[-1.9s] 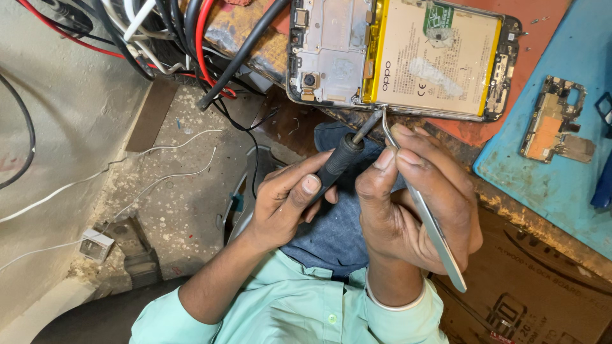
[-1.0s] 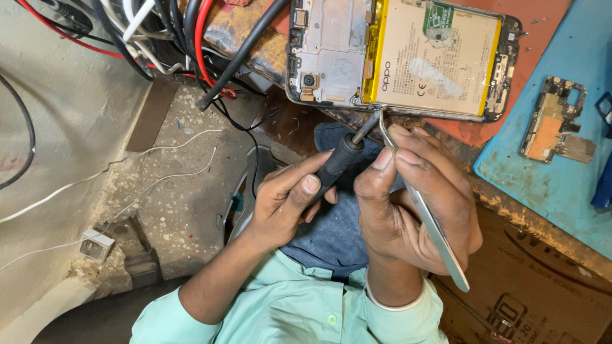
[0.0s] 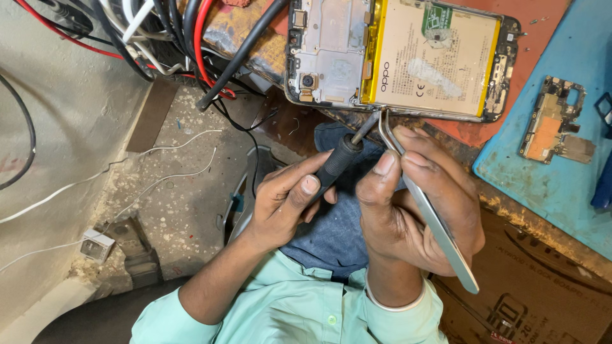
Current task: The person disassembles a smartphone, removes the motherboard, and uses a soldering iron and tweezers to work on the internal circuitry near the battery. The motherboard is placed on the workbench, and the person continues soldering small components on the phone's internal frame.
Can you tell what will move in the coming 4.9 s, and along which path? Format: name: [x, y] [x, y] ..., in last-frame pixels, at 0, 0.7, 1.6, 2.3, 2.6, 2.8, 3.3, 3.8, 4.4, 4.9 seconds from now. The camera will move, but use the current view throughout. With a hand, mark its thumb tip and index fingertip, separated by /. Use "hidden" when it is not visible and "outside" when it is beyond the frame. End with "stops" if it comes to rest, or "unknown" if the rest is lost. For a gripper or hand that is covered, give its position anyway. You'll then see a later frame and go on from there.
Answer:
soldering iron with dark handle: [330, 170] [329, 170] [329, 169] [328, 171] [328, 171] [328, 171] [329, 172] [325, 191] [379, 209] [443, 212]
curved metal tweezers: [427, 210] [422, 207] [421, 207] [420, 207] [417, 207] [420, 207] [427, 214] [531, 238] [553, 148] [522, 106]
right hand: [392, 154]/[421, 155] [388, 150]/[416, 152] [387, 151]/[417, 154] [388, 150]/[413, 154] [384, 151]/[409, 156] [387, 151]/[414, 155] [393, 159]/[423, 163] [536, 248]/[526, 198] [527, 182]/[563, 145] [438, 204]/[481, 203]

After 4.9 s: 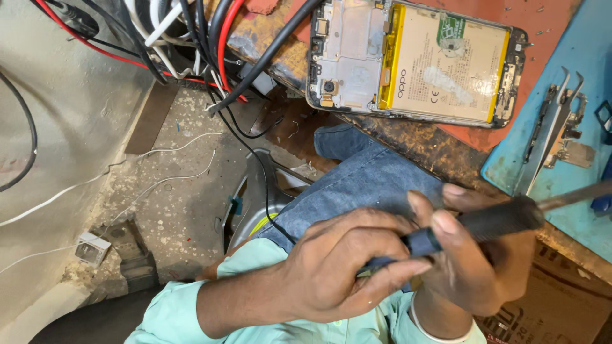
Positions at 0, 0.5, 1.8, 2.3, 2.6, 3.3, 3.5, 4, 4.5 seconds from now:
soldering iron with dark handle: [459, 230] [526, 241] [443, 235] stops
left hand: [423, 277]/[398, 238] [383, 137]/[383, 102] [385, 128]/[385, 102] [388, 130]/[383, 106] stops
right hand: [452, 221]/[497, 224] [516, 262]/[548, 212] [414, 227]/[451, 219] [414, 226]/[450, 217] [412, 223]/[451, 213] [411, 227]/[449, 216] [419, 229]/[463, 211] [405, 221]/[453, 209] [415, 223]/[461, 210]

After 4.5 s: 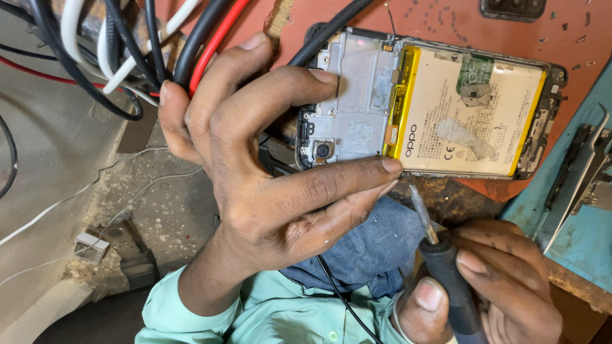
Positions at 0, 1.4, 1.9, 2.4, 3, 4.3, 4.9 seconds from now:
soldering iron with dark handle: [455, 291] [528, 292] outside outside [487, 335] [492, 325] [495, 330]
small white solder paste jar: hidden hidden hidden hidden [418, 333] [440, 315] [443, 321]
round solder paste jar lid: hidden hidden hidden hidden [395, 323] outside outside
left hand: [396, 187]/[388, 164] [305, 277]/[270, 247] unknown
right hand: [424, 275]/[477, 263] [510, 285]/[579, 293] outside outside outside [419, 326]/[456, 331] [439, 329]/[466, 331]

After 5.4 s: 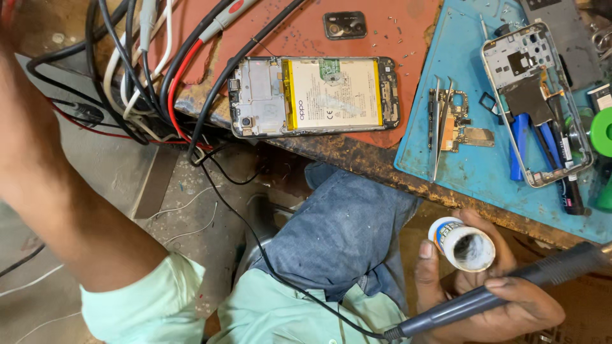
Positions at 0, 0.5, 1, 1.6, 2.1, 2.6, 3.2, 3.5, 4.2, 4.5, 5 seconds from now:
soldering iron with dark handle: [521, 281] [497, 271] [483, 245] [499, 196] [498, 281] [478, 267] [548, 275] [553, 262] [442, 203] [441, 202] [438, 200]
curved metal tweezers: [440, 127] [440, 127] [440, 127] [459, 117] [384, 245] [384, 247] [438, 243] [460, 218] [349, 176] [348, 172] [342, 169]
small white solder paste jar: [461, 244] [432, 243] [317, 216] [307, 201] [307, 210] [309, 220] [251, 196] hidden hidden hidden hidden
right hand: [431, 237]/[493, 273] [401, 240]/[470, 270] [402, 220]/[461, 238] [465, 175]/[484, 174] [390, 248]/[404, 238] [390, 257]/[439, 264] [452, 247]/[473, 243] [464, 232]/[494, 246] [360, 188]/[411, 207] stops

